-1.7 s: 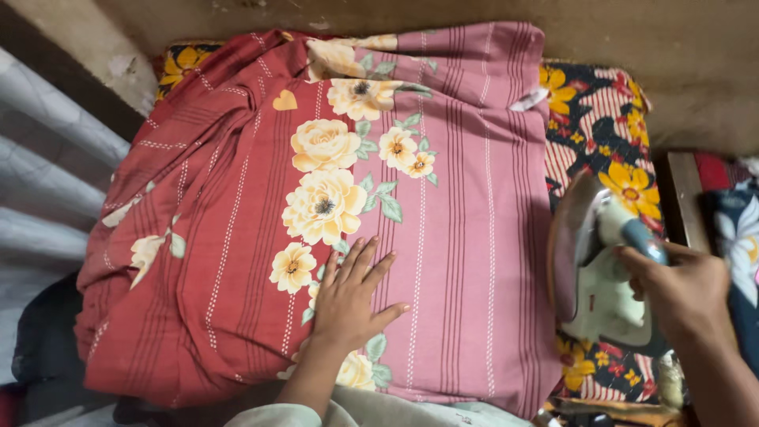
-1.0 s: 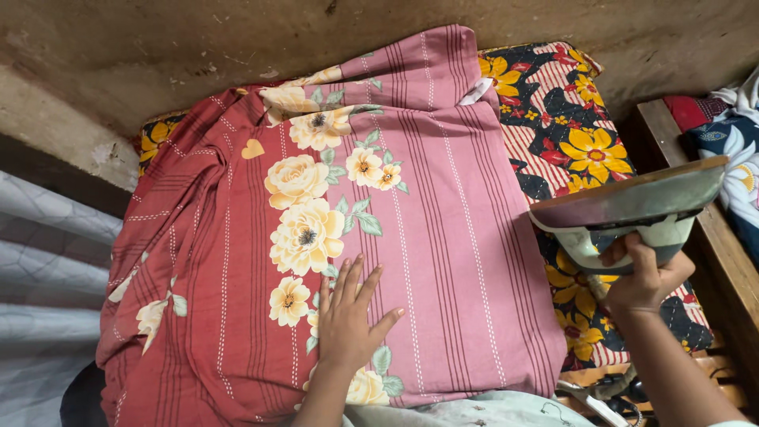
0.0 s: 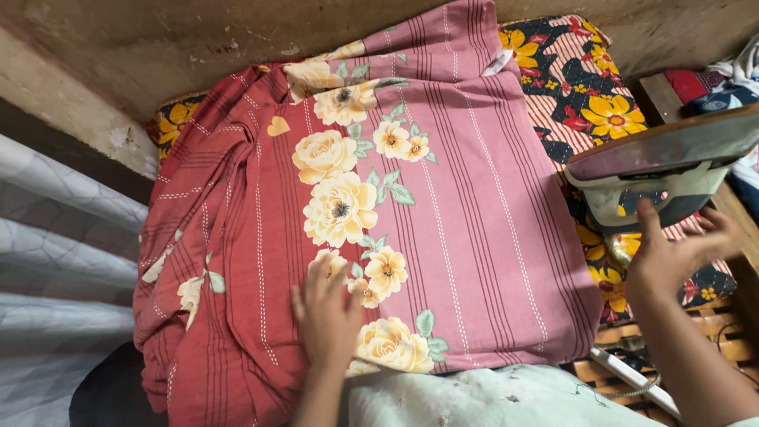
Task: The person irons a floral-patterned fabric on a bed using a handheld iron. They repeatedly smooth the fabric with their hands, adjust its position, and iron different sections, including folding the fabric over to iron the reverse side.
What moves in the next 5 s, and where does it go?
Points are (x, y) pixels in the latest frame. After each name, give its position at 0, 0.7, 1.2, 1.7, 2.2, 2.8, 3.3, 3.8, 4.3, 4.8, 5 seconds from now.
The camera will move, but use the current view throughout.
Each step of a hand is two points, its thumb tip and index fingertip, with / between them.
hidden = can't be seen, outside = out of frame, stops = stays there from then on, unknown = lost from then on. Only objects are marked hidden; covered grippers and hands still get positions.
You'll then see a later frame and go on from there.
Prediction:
red and pink floral fabric: (358, 208) (363, 218) (355, 216) (355, 209) (357, 213) (355, 212) (322, 158) (332, 184) (351, 182) (356, 165) (356, 174)
left hand: (361, 289)/(347, 268) (291, 353)/(295, 318) (271, 317)/(283, 290) (271, 229)/(264, 232) (276, 220)/(259, 212) (242, 204)/(246, 207) (157, 77)/(157, 77) (266, 171)/(259, 188) (314, 130)/(278, 97) (301, 69)/(284, 51) (327, 96)/(297, 57)
right hand: (644, 212)/(698, 218) (589, 278)/(587, 278) (561, 263)/(584, 247) (504, 198)/(534, 219) (533, 141)/(532, 151) (559, 150)/(549, 166) outside (491, 131)/(515, 151) (481, 104)/(506, 100) (495, 44)/(498, 43) (481, 42)/(491, 28)

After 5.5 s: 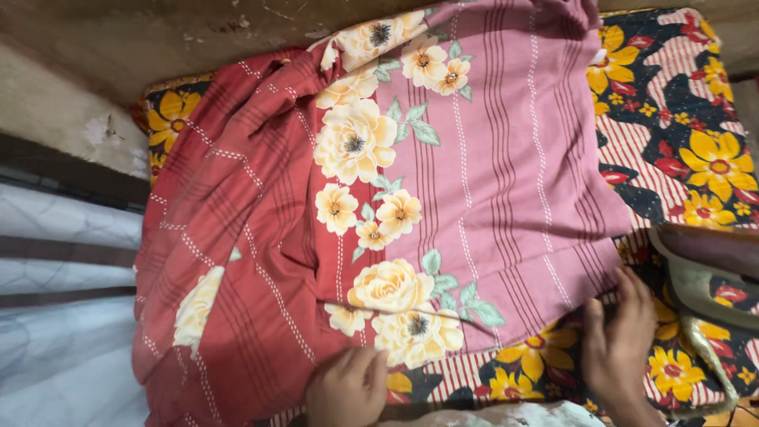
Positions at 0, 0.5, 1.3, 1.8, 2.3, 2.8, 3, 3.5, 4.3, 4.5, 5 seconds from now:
white and teal clothes iron: (717, 270) (717, 270) (717, 270) (717, 270) (755, 282) (621, 333) (628, 289) outside outside outside outside
red and pink floral fabric: (368, 202) (359, 251) (362, 286) (400, 307) (400, 307) (400, 307) (400, 307) (400, 307) (384, 306) (385, 320) (374, 310)
left hand: (384, 354)/(378, 347) (330, 422)/(325, 411) outside outside outside outside outside (391, 402)/(351, 365) (294, 404)/(295, 373) (270, 412)/(286, 374) (282, 400)/(279, 375)
right hand: (589, 301)/(614, 268) (601, 314)/(622, 315) (628, 409)/(649, 424) (737, 353)/outside (722, 284)/(718, 268) (602, 269)/(594, 246) (615, 231)/(616, 212) (661, 414)/(658, 371) outside outside outside

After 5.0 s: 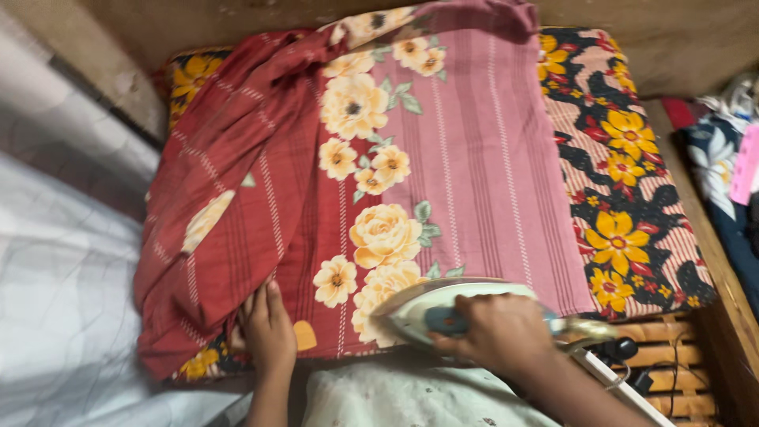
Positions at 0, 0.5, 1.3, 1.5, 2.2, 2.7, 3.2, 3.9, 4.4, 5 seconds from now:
white and teal clothes iron: (460, 312) (562, 293) (375, 288) (371, 279) (405, 216) (486, 201) (563, 203) (495, 201) (500, 170) (402, 163)
left hand: (272, 288)/(269, 275) (289, 294)/(272, 275) (276, 288)/(283, 280) (277, 279)/(287, 271) (329, 229)/(329, 227) (338, 200)/(330, 171) (332, 214)/(317, 172) (284, 196)/(278, 166) (327, 199)/(321, 170) (326, 201)/(316, 169)
right hand: (435, 342)/(463, 317) (540, 279)/(577, 284) (344, 311)/(376, 289) (350, 306)/(370, 277) (391, 202)/(418, 200) (485, 172)/(507, 189) (568, 170)/(575, 194) (491, 180)/(513, 199) (497, 145)/(503, 167) (392, 144)/(414, 156)

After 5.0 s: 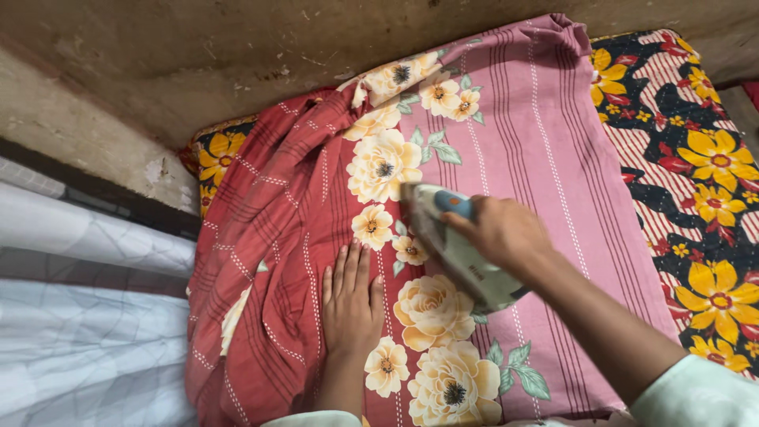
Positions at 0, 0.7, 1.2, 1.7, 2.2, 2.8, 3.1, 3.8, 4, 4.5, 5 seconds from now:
white and teal clothes iron: (463, 246) (670, 264) (684, 360) (743, 245) outside outside outside stops
red and pink floral fabric: (409, 237) (409, 237) (409, 237) (409, 237) (409, 237) (409, 237) (409, 237) (400, 231) (400, 229) (416, 227) (419, 212)
left hand: (377, 278)/(363, 244) (382, 284)/(360, 253) (483, 354)/(460, 313) (495, 355)/(473, 312) (484, 356)/(464, 316) outside/(504, 389) outside/(482, 414) (512, 364)/(518, 322) (403, 382)/(405, 353) (298, 394)/(278, 396) (212, 296)/(147, 291)
right hand: (445, 216)/(470, 220) (684, 236)/(703, 260) (706, 341)/(722, 354) outside outside outside outside (653, 300)/(640, 273) outside/(752, 249) outside/(756, 280) outside

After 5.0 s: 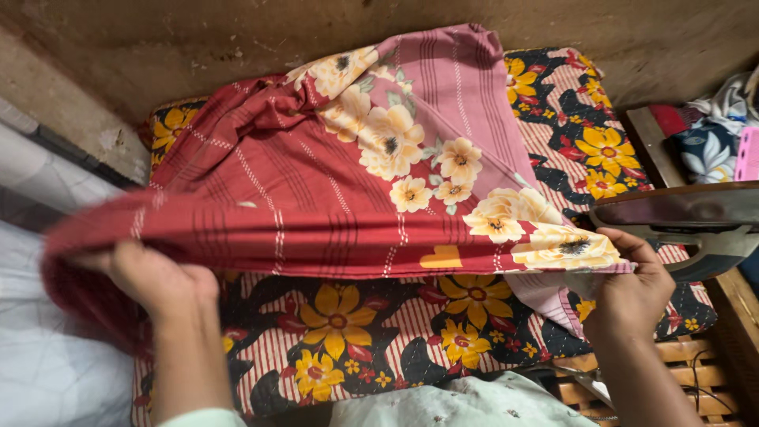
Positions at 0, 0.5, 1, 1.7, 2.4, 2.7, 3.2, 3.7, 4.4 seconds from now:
red and pink floral fabric: (350, 184) (345, 195) (341, 231) (341, 218) (329, 180) (332, 171) (331, 172) (310, 177) (327, 191)
left hand: (123, 231)/(59, 225) (243, 293)/(219, 266) (238, 405)/(218, 379) (319, 293)/(310, 276) (242, 132)/(206, 71) (214, 139)/(178, 98) (201, 186)/(185, 164) (186, 134)/(167, 113) (223, 227)/(247, 158)
right hand: (602, 249)/(605, 232) (596, 288)/(583, 263) (569, 328)/(555, 304) (445, 257)/(451, 222) (320, 79)/(319, 26) (389, 69)/(395, 53) (443, 94)/(434, 96) (302, 156)/(305, 62) (386, 113)/(372, 59)

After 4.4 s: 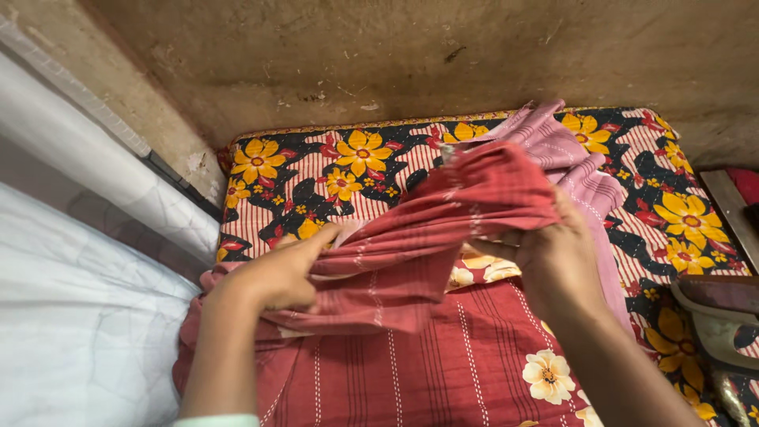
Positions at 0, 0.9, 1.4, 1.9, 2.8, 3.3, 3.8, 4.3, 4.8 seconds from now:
red and pink floral fabric: (415, 273) (454, 229) (451, 236) (423, 191) (402, 230) (402, 240) (402, 250) (410, 238) (424, 268)
left hand: (314, 306)/(341, 232) (277, 113)/(203, 66) (316, 188)/(225, 134) (305, 103)/(196, 43) (294, 139)/(293, 67) (326, 150)/(305, 107) (360, 129)/(329, 93) (344, 150)/(332, 106) (378, 355)/(344, 312)
right hand: (518, 225)/(510, 170) outside (716, 158)/(701, 143) (662, 137)/(741, 103) (563, 151)/(594, 99) (569, 204)/(599, 173) (594, 176)/(614, 162) (599, 195)/(618, 183) (644, 324)/(643, 303)

